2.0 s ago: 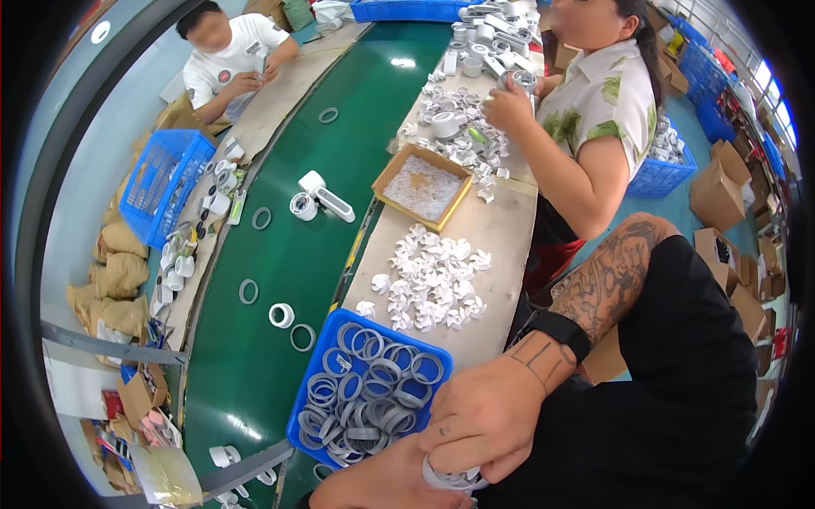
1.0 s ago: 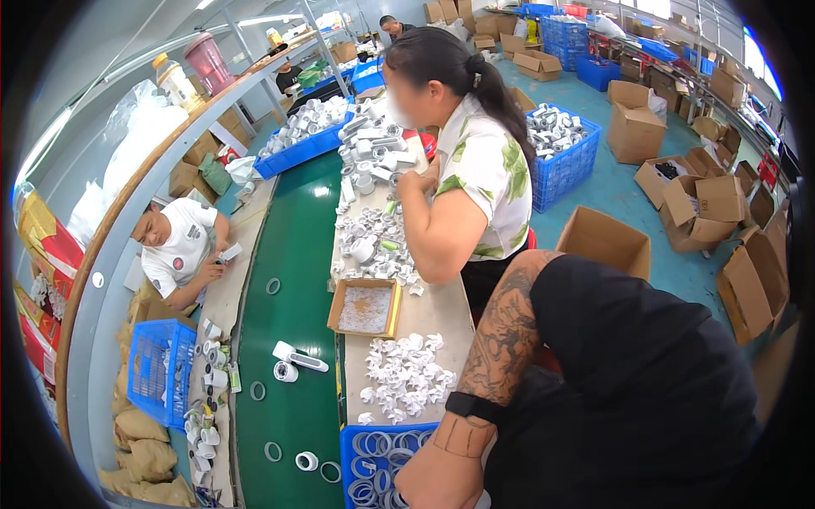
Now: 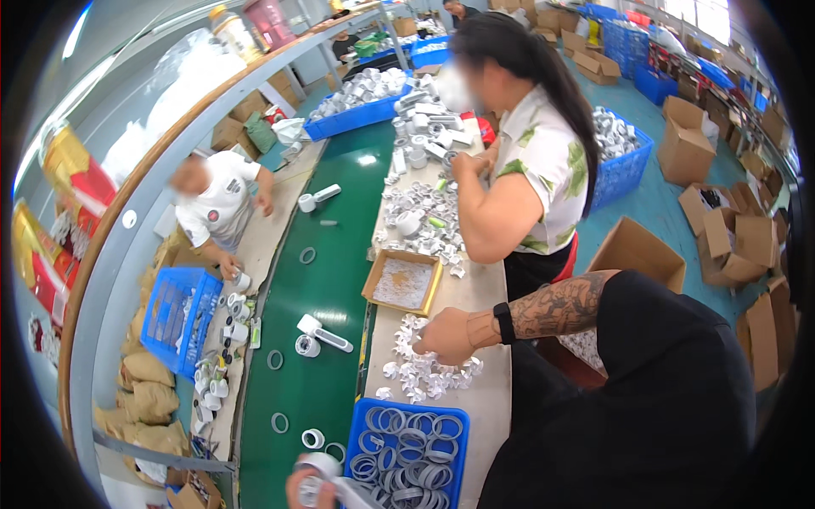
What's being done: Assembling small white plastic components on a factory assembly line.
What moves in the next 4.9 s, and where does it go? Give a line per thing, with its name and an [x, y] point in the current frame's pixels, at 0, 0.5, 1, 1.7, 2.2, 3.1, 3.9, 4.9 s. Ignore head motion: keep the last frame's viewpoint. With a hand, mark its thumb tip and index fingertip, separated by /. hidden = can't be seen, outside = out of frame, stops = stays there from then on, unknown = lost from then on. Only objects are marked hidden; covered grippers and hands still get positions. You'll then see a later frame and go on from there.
white handheld fan body: [326, 482] hidden hidden outside stops
white handheld fan body: [317, 336] [317, 336] [317, 336] [302, 363] [296, 371] [350, 447] [346, 442] outside
left hand: [329, 486]/[314, 473] [271, 459]/[256, 462] [323, 484]/[308, 487] outside outside [353, 455]/[318, 418] [375, 443]/[319, 426] [394, 486]/[356, 476]
right hand: [447, 361]/[433, 351] [430, 357]/[415, 345] [297, 348]/[279, 327] [321, 366]/[296, 345] [291, 387]/[262, 362] [358, 459]/[316, 431] [360, 439]/[334, 405] [252, 453]/[213, 387]

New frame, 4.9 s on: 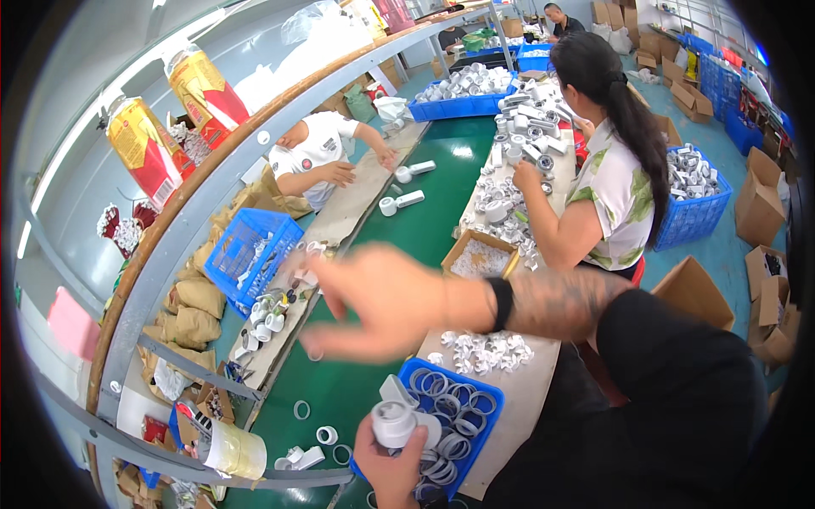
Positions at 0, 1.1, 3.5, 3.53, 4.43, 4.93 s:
white handheld fan body: [400, 417] [367, 458] [477, 488] [474, 485] outside outside
left hand: [425, 427]/[393, 411] [410, 451]/[366, 441] outside/[532, 500] outside/[531, 498] outside/[514, 495] outside
right hand: [323, 344]/[311, 280] [397, 484]/[378, 449] outside outside outside outside

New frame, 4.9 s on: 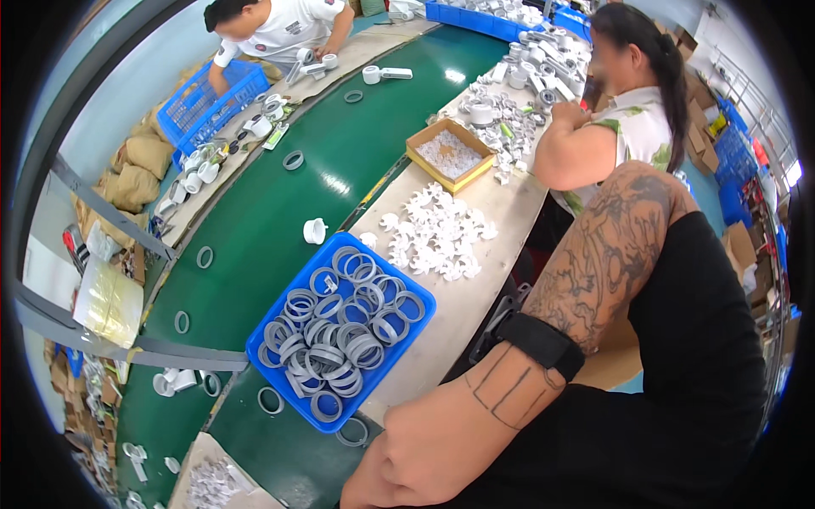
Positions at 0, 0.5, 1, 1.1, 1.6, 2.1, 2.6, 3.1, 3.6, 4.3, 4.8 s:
white handheld fan body: [419, 466] [414, 456] [409, 447] [412, 472] [413, 480] [403, 491] [296, 421] [236, 280] [217, 321] stops
left hand: [432, 477]/[434, 467] [421, 477]/[425, 469] [456, 501]/[454, 458] [458, 496]/[452, 455] [463, 493]/[455, 463] outside/[413, 493] [358, 443]/[284, 401] [247, 261]/[227, 271] [263, 319]/[238, 312] [286, 371]/[260, 350] [286, 367]/[271, 352]
right hand: [429, 478]/[417, 469] [443, 470]/[434, 467] [448, 503]/[431, 496] [442, 495]/[430, 492] [439, 494]/[424, 500] [443, 299]/[447, 284] [428, 230]/[434, 221] [483, 240]/[495, 220] stops

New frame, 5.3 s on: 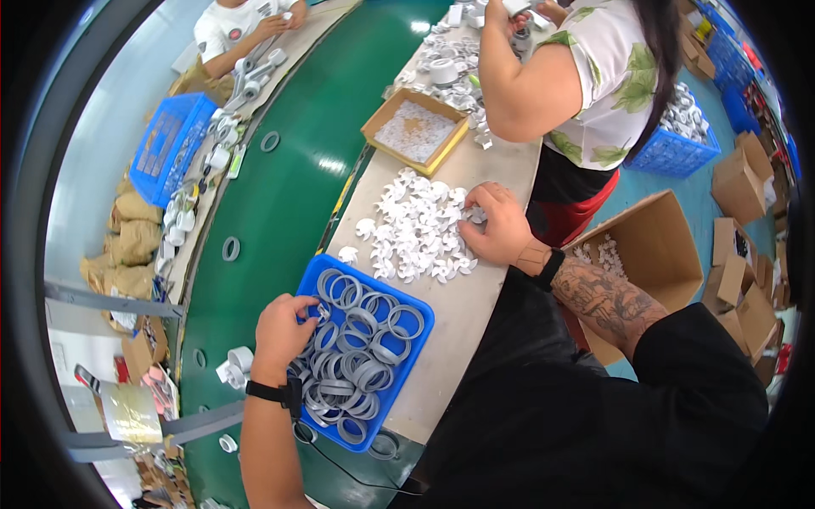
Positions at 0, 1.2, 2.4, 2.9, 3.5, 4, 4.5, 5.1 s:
left hand: [318, 325]/[319, 307] [310, 325]/[304, 323] [105, 430]/[105, 429] [104, 429]/[101, 436] unknown
right hand: [472, 224]/[477, 209] [483, 233]/[489, 220] [479, 229]/[484, 218] [478, 227]/[485, 218] [485, 230]/[491, 216] stops

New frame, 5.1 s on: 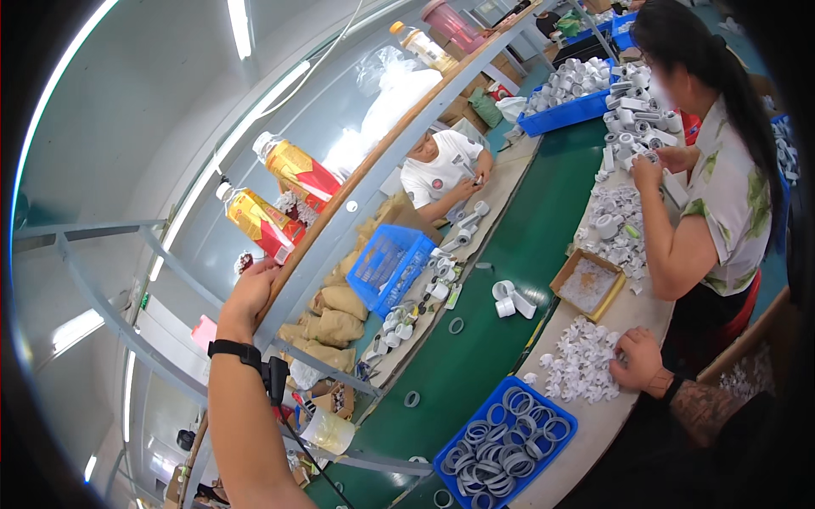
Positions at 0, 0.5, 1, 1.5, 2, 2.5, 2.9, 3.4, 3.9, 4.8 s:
small gold snack wrapper: hidden hidden [403, 409] [422, 449] [431, 445] hidden hidden hidden [449, 470] [454, 458]
left hand: [283, 273]/[286, 268] [258, 270]/[257, 272] [401, 422]/[379, 396] [413, 456]/[406, 431] [422, 447]/[427, 443] [421, 443]/[431, 443] [447, 449]/[446, 450] [451, 463]/[459, 460] [433, 465]/[452, 465] [449, 462]/[454, 459]
right hand: [620, 367]/[627, 358] [617, 368]/[624, 352] [573, 375]/[569, 360] [437, 450]/[437, 443] [443, 451]/[445, 445] [445, 457]/[443, 450] [458, 450]/[467, 445] [465, 472]/[467, 465] [462, 474]/[464, 470] [461, 460]/[466, 456]

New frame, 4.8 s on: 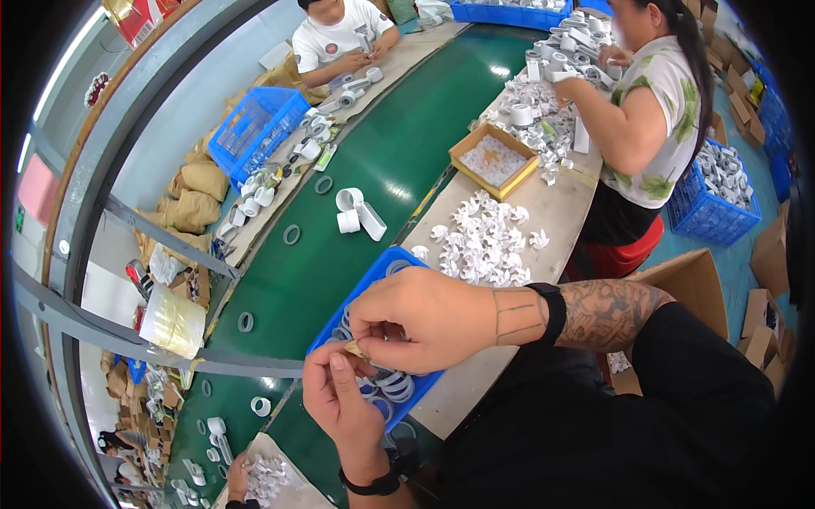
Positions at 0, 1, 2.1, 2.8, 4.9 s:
left hand: [346, 355]/[351, 350] [364, 356]/[364, 359] [295, 374]/[308, 365] unknown
right hand: [371, 351]/[377, 343] [384, 362]/[384, 352] [460, 395]/[459, 385] [489, 345]/[492, 342] [143, 314]/[145, 316]

